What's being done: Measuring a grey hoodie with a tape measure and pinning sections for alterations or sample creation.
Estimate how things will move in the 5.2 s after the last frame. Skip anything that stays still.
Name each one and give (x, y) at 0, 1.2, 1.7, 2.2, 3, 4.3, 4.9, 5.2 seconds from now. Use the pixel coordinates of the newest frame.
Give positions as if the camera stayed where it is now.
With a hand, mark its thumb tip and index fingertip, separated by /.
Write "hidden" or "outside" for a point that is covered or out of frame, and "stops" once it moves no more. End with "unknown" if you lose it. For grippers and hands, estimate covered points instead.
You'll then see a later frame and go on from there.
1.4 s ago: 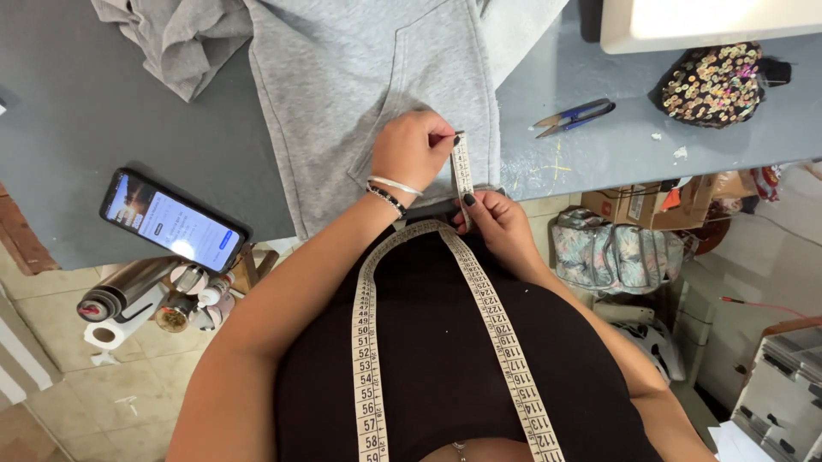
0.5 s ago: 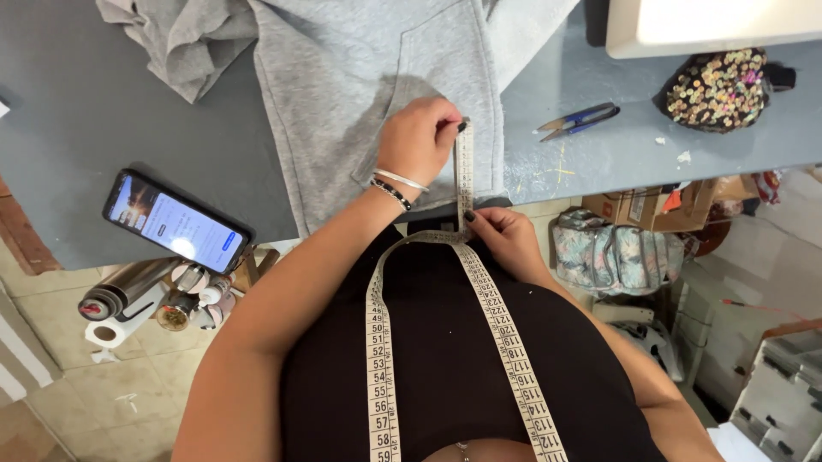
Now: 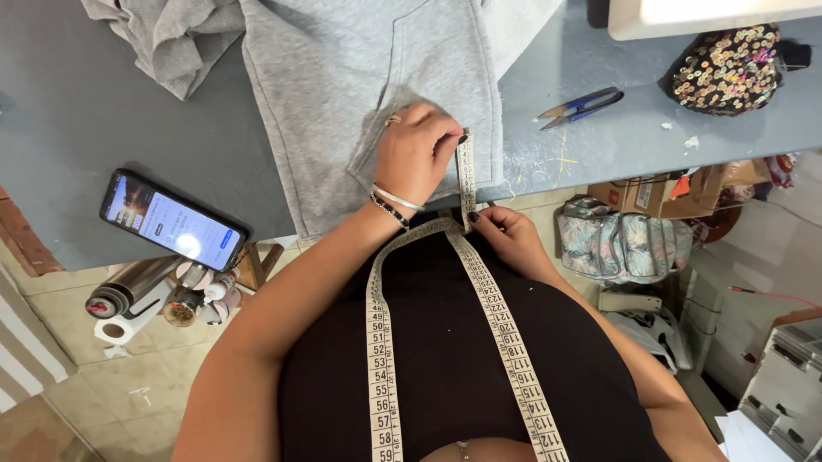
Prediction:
left hand: (456, 134)/(456, 134) (453, 140)/(443, 130) (452, 138)/(442, 124) (452, 139)/(441, 128) (287, 110)/(249, 76) (466, 216)/(465, 207) (468, 205)/(472, 218) (466, 203)/(471, 217)
right hand: (472, 220)/(470, 223) (474, 221)/(472, 221) (473, 226)/(479, 221) (464, 166)/(459, 155) (464, 165)/(451, 137) (457, 166)/(450, 138) (462, 161)/(456, 138) (461, 159)/(456, 136)

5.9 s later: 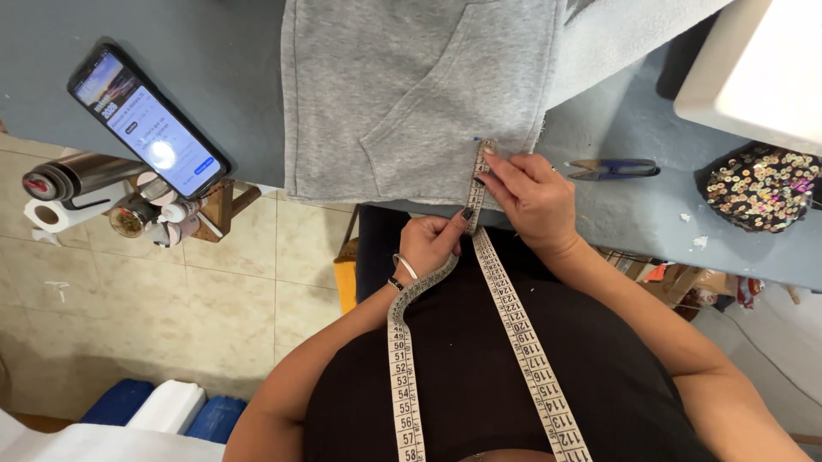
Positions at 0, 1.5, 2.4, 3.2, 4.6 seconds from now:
grey hoodie: (414, 83) (414, 83) (414, 83) (414, 83) (433, 59)
white and yellow tape measure: (478, 189) (411, 206) (342, 183) (342, 181) (336, 150)
left hand: (467, 215)/(461, 251) (401, 234)/(406, 238) (341, 213)/(343, 208) (341, 210)/(343, 208) (354, 190)/(345, 160)
right hand: (485, 173)/(488, 156) (426, 166)/(429, 166) (347, 143)/(351, 139) (346, 142)/(350, 137) (502, 5)/outside

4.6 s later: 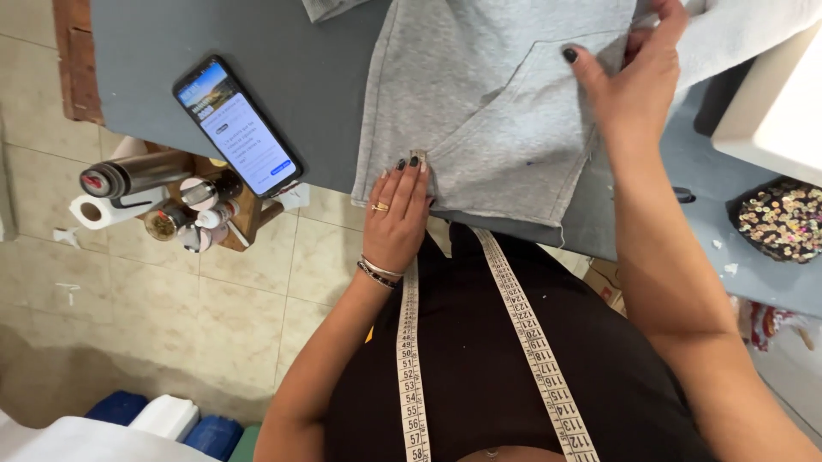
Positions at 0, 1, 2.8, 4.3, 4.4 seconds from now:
grey hoodie: (501, 90) (508, 78) (524, 33) stops
white and yellow tape measure: (417, 160) (420, 160) (412, 160) (372, 155) (372, 155)
left hand: (430, 197)/(425, 170) (431, 191)/(426, 167) (408, 183)/(418, 168) (369, 172)/(377, 168) (369, 172)/(377, 167)
right hand: (574, 48)/(650, 8) (553, 212)/(569, 217) unknown

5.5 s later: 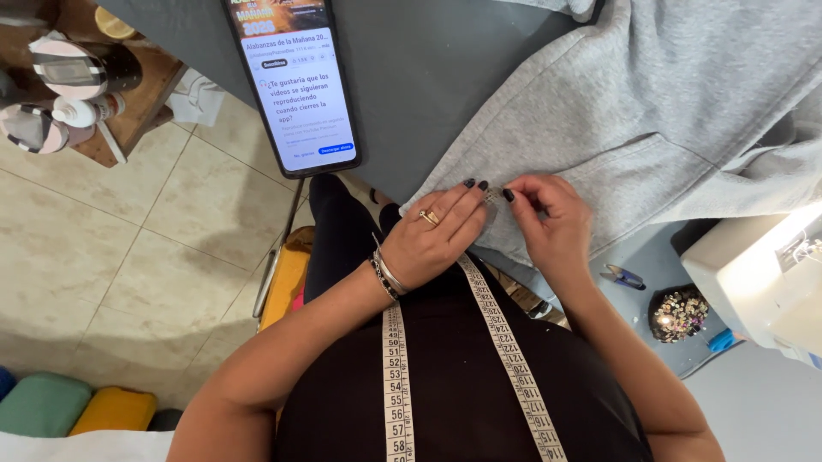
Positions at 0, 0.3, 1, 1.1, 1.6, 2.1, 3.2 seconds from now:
white and yellow tape measure: (491, 195) (494, 199) (502, 317) (533, 361) (659, 391) (624, 330) (611, 347)
small sewing pin: (501, 190) (502, 192) (507, 196) (515, 201) hidden hidden hidden
left hand: (478, 217)/(485, 206) (480, 217)/(486, 205) (484, 217)/(493, 208) (489, 218)/(496, 209) (501, 230)/(513, 217) (463, 248)/(448, 241) (461, 252)/(455, 251)
right hand: (511, 191)/(511, 186) (512, 190)/(514, 186) (506, 192)/(514, 178) (528, 195)/(546, 170) (528, 224)/(522, 216) stops

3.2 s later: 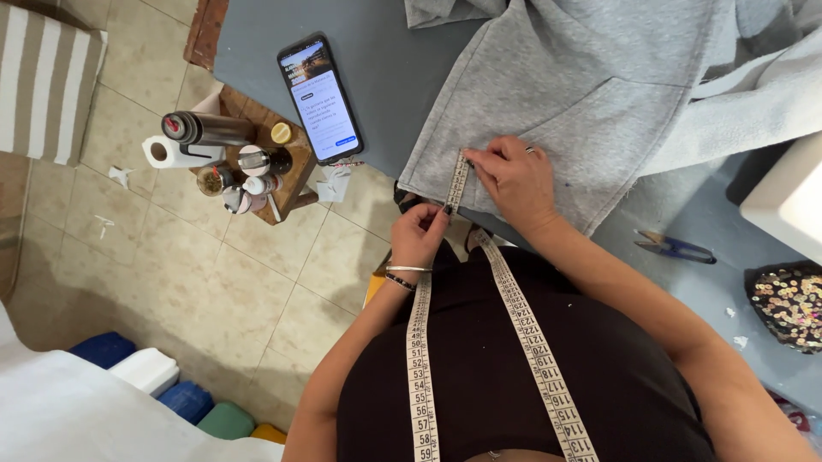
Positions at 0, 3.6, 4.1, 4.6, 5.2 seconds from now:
grey hoodie: (572, 90) outside outside (585, 13) (534, 85)
white and yellow tape measure: (456, 187) (416, 207) stops

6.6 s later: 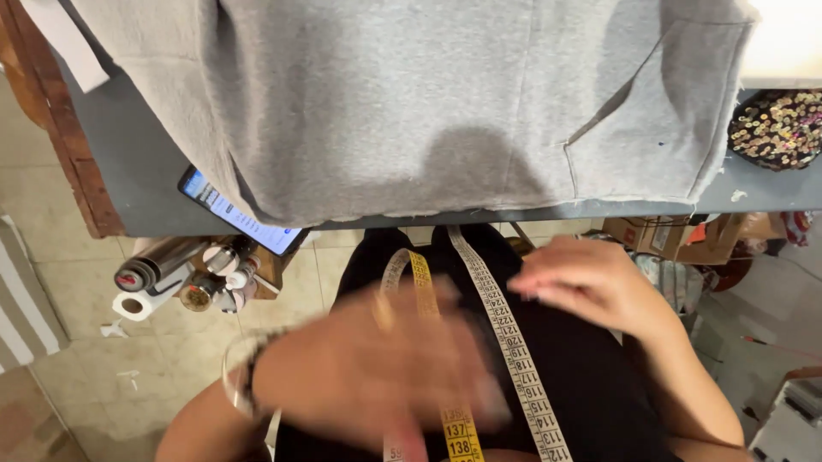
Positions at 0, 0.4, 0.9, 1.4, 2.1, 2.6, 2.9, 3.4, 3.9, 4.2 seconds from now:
white and yellow tape measure: (421, 280) (460, 297) (453, 201) (461, 199) stops
left hand: (420, 377)/(467, 377) (465, 369)/(489, 369) (459, 209)/(466, 210) (462, 241)/(466, 236) (457, 217)/(465, 221) (461, 220)/(461, 220) (458, 222)/(460, 223) (457, 219)/(458, 227) (464, 221)/(454, 219) (463, 197)/(460, 161)
right hand: (532, 291)/(521, 294) (522, 371)/(501, 404) (483, 214)/(483, 210) (471, 190)/(467, 169) (471, 184)/(465, 164) (471, 181)/(469, 161) (472, 178)/(467, 159) (472, 173)/(465, 154) stops

